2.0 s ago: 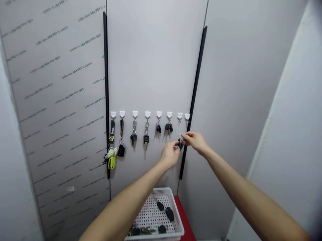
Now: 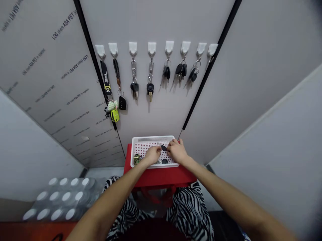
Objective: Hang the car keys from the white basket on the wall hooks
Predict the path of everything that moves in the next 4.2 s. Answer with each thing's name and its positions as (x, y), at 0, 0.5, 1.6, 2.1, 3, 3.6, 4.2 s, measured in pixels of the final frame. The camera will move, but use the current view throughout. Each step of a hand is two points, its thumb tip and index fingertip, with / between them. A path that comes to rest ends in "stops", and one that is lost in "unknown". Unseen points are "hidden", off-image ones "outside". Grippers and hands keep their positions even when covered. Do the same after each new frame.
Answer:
neon yellow key fob with black lanyard: (111, 100) (111, 100) (111, 100) (111, 100) (106, 86) (98, 85) (79, 66)
black key fob with braided leather strap: (121, 95) (121, 95) (121, 95) (121, 95) (119, 85) (107, 82) (84, 47)
black keys on metal clip chain: (134, 84) (134, 84) (134, 84) (134, 84) (132, 76) (123, 55) (146, 116)
dark round fob key bunch: (166, 149) (180, 126) (205, 74) stops
left hand: (160, 152)/(163, 150) (173, 131)/(177, 124) (167, 121)/(169, 113) (140, 90)/(123, 64) (119, 93)/(97, 83) (92, 65)/(93, 62) (69, 23)/(73, 27)
right hand: (167, 151)/(168, 152) (185, 120)/(184, 123) (202, 91)/(199, 93) (152, 93)/(167, 62) (126, 80)/(131, 71) (129, 53)/(128, 56) (149, 110)/(148, 112)

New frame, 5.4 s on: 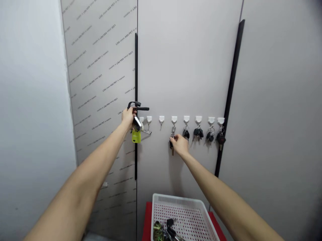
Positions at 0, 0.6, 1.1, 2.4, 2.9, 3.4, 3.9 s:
neon yellow key fob with black lanyard: hidden (171, 205) hidden (170, 216) stops
black key fob with braided leather strap: hidden (176, 189) hidden (201, 234) stops
black car key on metal clip chain: (172, 142) (188, 153) hidden hidden hidden hidden hidden
small black key bunch on ring: (186, 134) (186, 134) (186, 134) (192, 114) (190, 216) hidden hidden
large black key bunch on ring: (198, 133) (198, 133) (198, 133) (199, 118) (195, 211) hidden hidden
right hand: (172, 138)/(173, 139) (184, 145)/(184, 150) (198, 219)/(195, 226) (208, 116)/(204, 114) (203, 219)/(197, 221) (229, 151)/(228, 148) (226, 134)/(225, 135)

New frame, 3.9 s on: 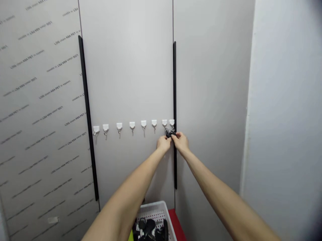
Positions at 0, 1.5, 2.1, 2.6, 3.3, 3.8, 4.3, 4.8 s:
neon yellow key fob with black lanyard: (132, 234) (132, 234) (132, 234) (125, 230) (121, 228) (113, 209) (88, 166) (97, 168)
left hand: (170, 138)/(170, 141) (135, 190)/(135, 203) (124, 163)/(125, 184) (128, 219)/(128, 214) (125, 204)/(126, 210) (115, 187)/(119, 191) (89, 144)/(89, 150) (95, 151)/(96, 153)
right hand: (172, 135)/(173, 135) (142, 188)/(144, 201) (139, 160)/(139, 179) (131, 205)/(135, 214) (125, 211)/(127, 212) (110, 179)/(112, 178) (87, 137)/(92, 139) (92, 145)/(95, 146)

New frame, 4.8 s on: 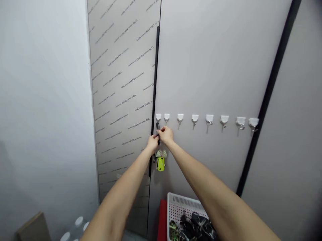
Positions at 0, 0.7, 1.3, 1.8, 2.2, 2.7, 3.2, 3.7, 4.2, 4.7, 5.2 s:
black key fob with braided leather strap: hidden hidden hidden hidden hidden hidden hidden (215, 237) (202, 215) (201, 213) (187, 174)
left hand: (160, 137)/(161, 139) (153, 152)/(153, 144) (182, 223)/(184, 223) (184, 209)/(188, 206) (190, 207)/(189, 201) (185, 211)/(189, 208) (192, 219)/(197, 216) (192, 221)/(195, 216) (207, 224)/(204, 214) (203, 222)/(199, 217) (188, 171)/(192, 174)
right hand: (158, 130)/(159, 133) (198, 201)/(196, 199) outside/(204, 235) (213, 224)/(208, 221) (192, 218)/(188, 207) (218, 237)/(215, 234) outside/(207, 231) outside/(217, 238) (209, 220)/(204, 212) (207, 200)/(202, 200) (184, 150)/(183, 148)

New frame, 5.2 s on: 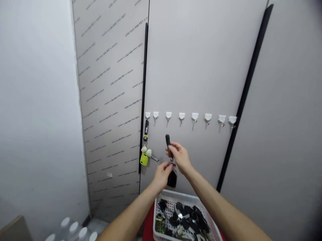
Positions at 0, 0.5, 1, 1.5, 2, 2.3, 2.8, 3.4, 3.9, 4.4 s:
black key fob with braided leather strap: (172, 169) (156, 144) (158, 143) (155, 143) stops
left hand: (173, 165)/(176, 168) (155, 139)/(158, 144) (159, 142)/(161, 143) (157, 147)/(159, 145) unknown
right hand: (169, 146)/(169, 145) (156, 126)/(155, 126) (156, 127)/(156, 128) (160, 139)/(158, 139) (193, 204)/(189, 199) (199, 228)/(195, 218) (198, 228)/(192, 219) (185, 221)/(182, 212) (182, 219)/(178, 216) (182, 219)/(179, 219)

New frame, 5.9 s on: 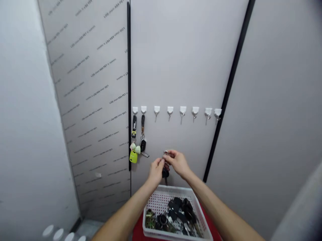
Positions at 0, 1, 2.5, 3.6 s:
black keys on metal clip chain: (166, 169) (156, 130) stops
left hand: (165, 160)/(168, 165) (152, 136)/(151, 131) (167, 216)/(167, 212) (168, 196)/(170, 198)
right hand: (164, 156)/(165, 155) (161, 131)/(161, 130) (188, 206)/(188, 208) (173, 210)/(170, 205)

